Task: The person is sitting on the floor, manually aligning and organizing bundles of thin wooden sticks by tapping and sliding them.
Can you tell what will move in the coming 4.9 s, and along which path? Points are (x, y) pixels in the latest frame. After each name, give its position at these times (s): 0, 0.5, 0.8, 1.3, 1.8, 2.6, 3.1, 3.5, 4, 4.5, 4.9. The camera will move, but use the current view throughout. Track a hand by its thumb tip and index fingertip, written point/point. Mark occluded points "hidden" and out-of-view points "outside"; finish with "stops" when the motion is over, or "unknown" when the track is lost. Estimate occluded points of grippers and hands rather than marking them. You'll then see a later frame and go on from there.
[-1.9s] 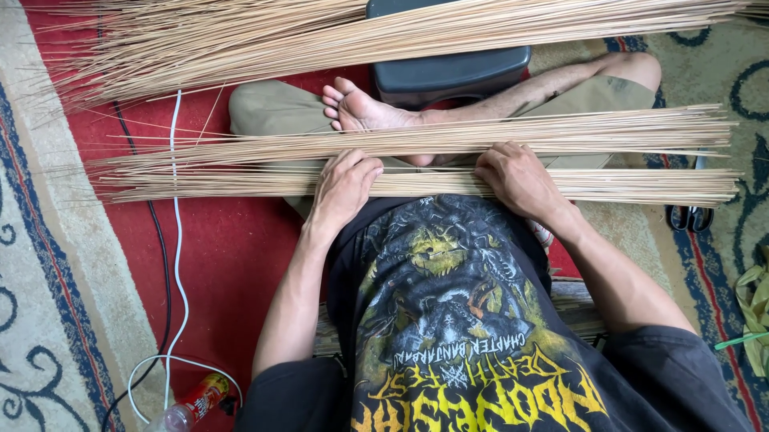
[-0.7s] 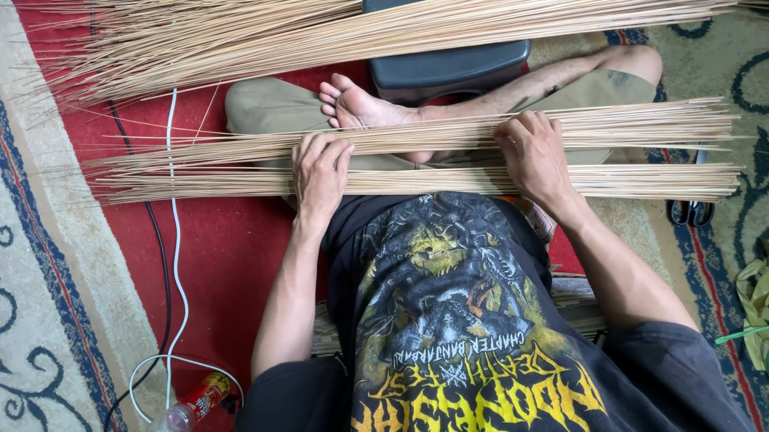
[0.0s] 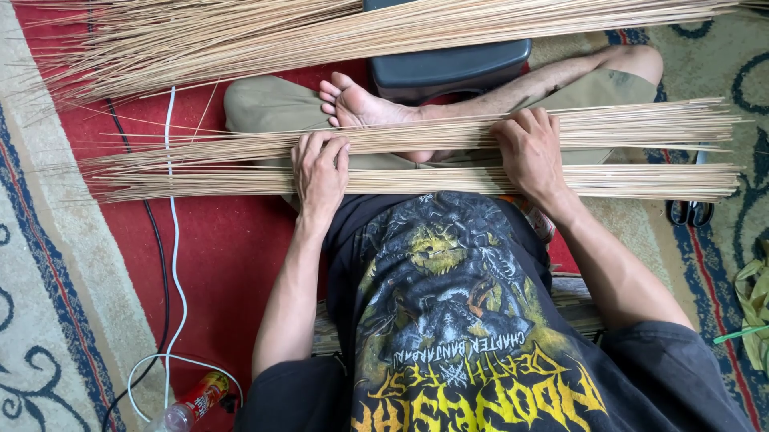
left hand: (349, 144)/(349, 143) (357, 146)/(354, 144) (381, 165)/(379, 161) (381, 171)/(384, 171) (380, 179)/(386, 175) (383, 172)/(387, 171) (387, 172)/(390, 171) (386, 170)/(387, 170) (386, 170)/(389, 167) (382, 162)/(387, 158) (370, 149)/(371, 146)
right hand: (495, 132)/(496, 131) (494, 137)/(496, 133) (485, 167)/(485, 161) (485, 171)/(488, 169) (486, 171)/(491, 173) (491, 173)/(496, 174) (490, 169)/(496, 170) (488, 168)/(493, 171) (493, 171)/(492, 168) (501, 163)/(501, 158) (505, 146)/(502, 139)

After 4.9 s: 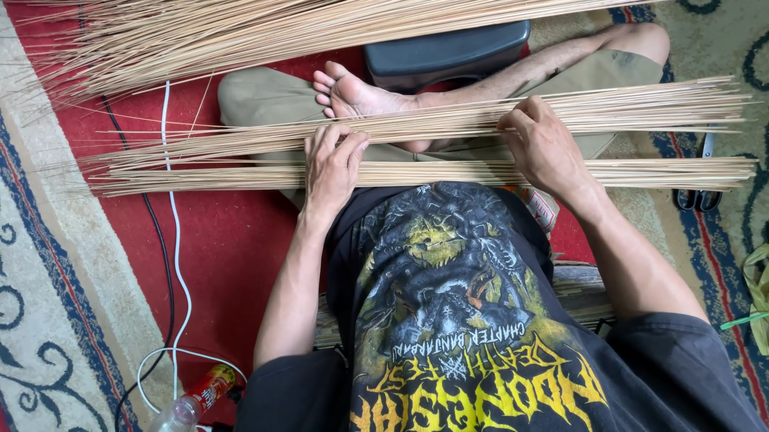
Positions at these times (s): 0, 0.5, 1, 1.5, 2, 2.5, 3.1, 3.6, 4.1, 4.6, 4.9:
left hand: (367, 142)/(369, 139) (358, 133)/(360, 130) (380, 145)/(383, 129) (371, 140)/(384, 133) stops
right hand: (505, 137)/(502, 130) (500, 117)/(499, 117) (444, 140)/(444, 134) (431, 139)/(436, 138) (466, 135)/(476, 129) (572, 64)/(584, 65) (707, 37)/(713, 45) (762, 22)/(768, 0) (583, 84)/(593, 63) (476, 147)/(489, 147) (512, 133)/(518, 133)

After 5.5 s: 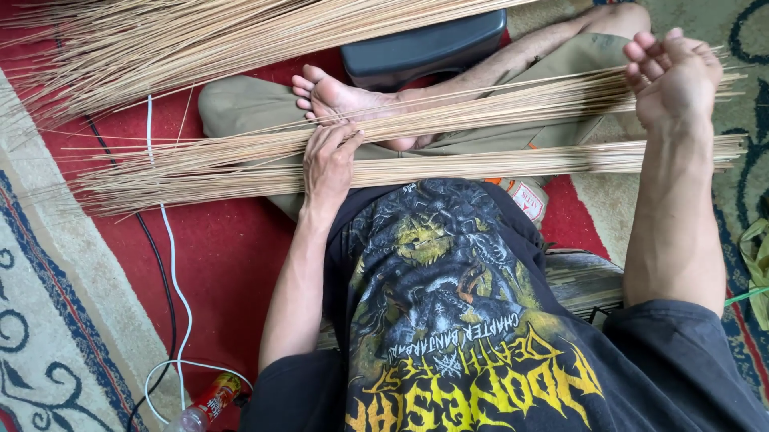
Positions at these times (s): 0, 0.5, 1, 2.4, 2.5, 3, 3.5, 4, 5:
thicker bundle of thin wooden sticks: (408, 122) (419, 120) (428, 124) (447, 126) (447, 127) (449, 127) (446, 129) (448, 129) (433, 120)
left hand: (357, 141)/(363, 131) (357, 145)/(360, 135) (504, 152)/(520, 91) (525, 115)/(532, 97) (525, 115)/(531, 98) (526, 113)/(531, 98) (521, 116)/(528, 102) (521, 116)/(528, 100) (418, 156)/(417, 97)
right hand: (684, 30)/(673, 38) (600, 105)/(612, 94) (581, 128)/(599, 122) (579, 118)/(580, 114) (580, 115)/(582, 112) (609, 95)/(615, 98) outside (751, 51)/outside (493, 142)/(491, 88)

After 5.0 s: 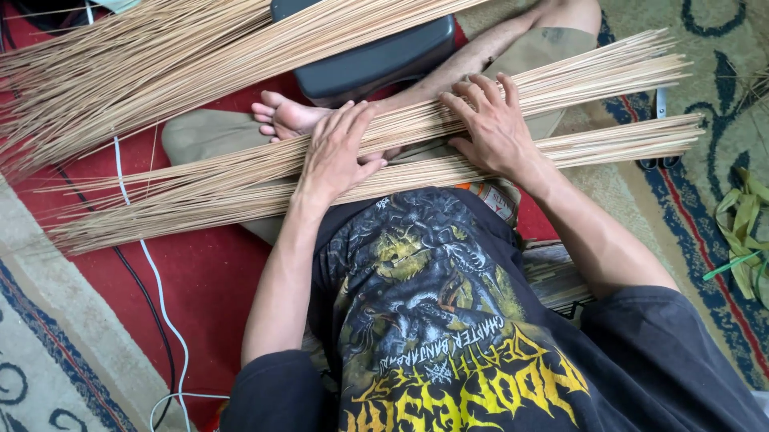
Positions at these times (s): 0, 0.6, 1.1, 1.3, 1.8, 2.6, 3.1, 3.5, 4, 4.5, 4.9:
slim bundle of thin wooden sticks: (399, 178) (399, 178) (399, 178) (390, 166) (397, 174) (389, 173) (385, 171) (375, 175) stops
thicker bundle of thin wooden sticks: (390, 127) (376, 119) (375, 115) (376, 111) (376, 111) (376, 111) (376, 111) (376, 111) (373, 110) (372, 113) (370, 116)
left hand: (382, 164)/(372, 106) (302, 138)/(306, 120) (321, 148)/(306, 113) (348, 165)/(333, 148) (324, 174)/(300, 155) (353, 171)/(351, 165) (348, 165)/(350, 161) (333, 149)/(334, 147) (312, 133)/(309, 126) (315, 127)/(312, 125) (317, 127)/(314, 127)
right hand: (453, 143)/(443, 91) (459, 108)/(444, 85) (422, 127)/(424, 80) (421, 142)/(424, 121) (414, 159)/(411, 140) (431, 158)/(430, 152) (429, 149)/(431, 143) (435, 134)/(434, 129) (437, 104)/(438, 103) (434, 99)/(434, 95) (434, 100)/(434, 98)

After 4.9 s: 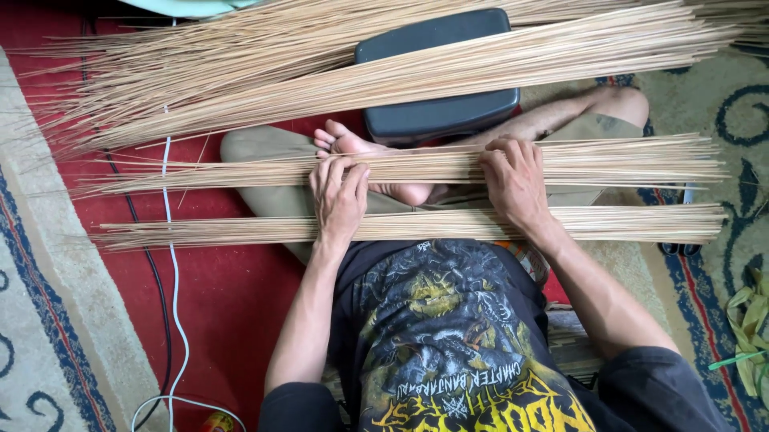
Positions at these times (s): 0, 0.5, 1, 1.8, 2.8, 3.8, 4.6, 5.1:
left hand: (370, 169)/(367, 168) (396, 226)/(395, 215) (397, 224)/(398, 220) (397, 221)/(399, 219) (381, 213)/(383, 209) (373, 169)/(369, 168) (379, 171)/(373, 165) (388, 196)/(383, 191)
right hand: (481, 161)/(482, 160) (471, 223)/(471, 215) (471, 222)/(472, 219) (466, 218)/(467, 213) (479, 211)/(473, 205) (478, 169)/(479, 166) (476, 170)/(478, 167) (467, 194)/(470, 188)

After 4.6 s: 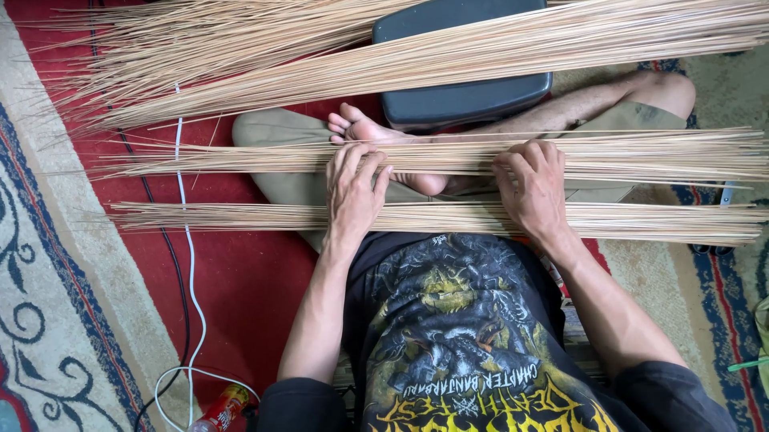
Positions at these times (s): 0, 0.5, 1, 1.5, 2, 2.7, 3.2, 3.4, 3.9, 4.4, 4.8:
left hand: (392, 165)/(386, 158) (401, 191)/(396, 185) (394, 196)/(390, 197) (395, 198)/(392, 199) (394, 197)/(389, 200) (391, 181)/(388, 179) (387, 165)/(381, 163) (383, 158)/(375, 158) (382, 154)/(374, 154) (388, 155)/(381, 154) (400, 170)/(393, 170)
right hand: (494, 165)/(496, 162) (483, 190)/(487, 185) (484, 202)/(488, 196) (482, 201)/(487, 197) (483, 200)/(488, 198) (484, 183)/(487, 177) (495, 165)/(496, 162) (492, 162)/(495, 159) (493, 156)/(497, 156) (491, 159)/(495, 157) (483, 185)/(486, 179)

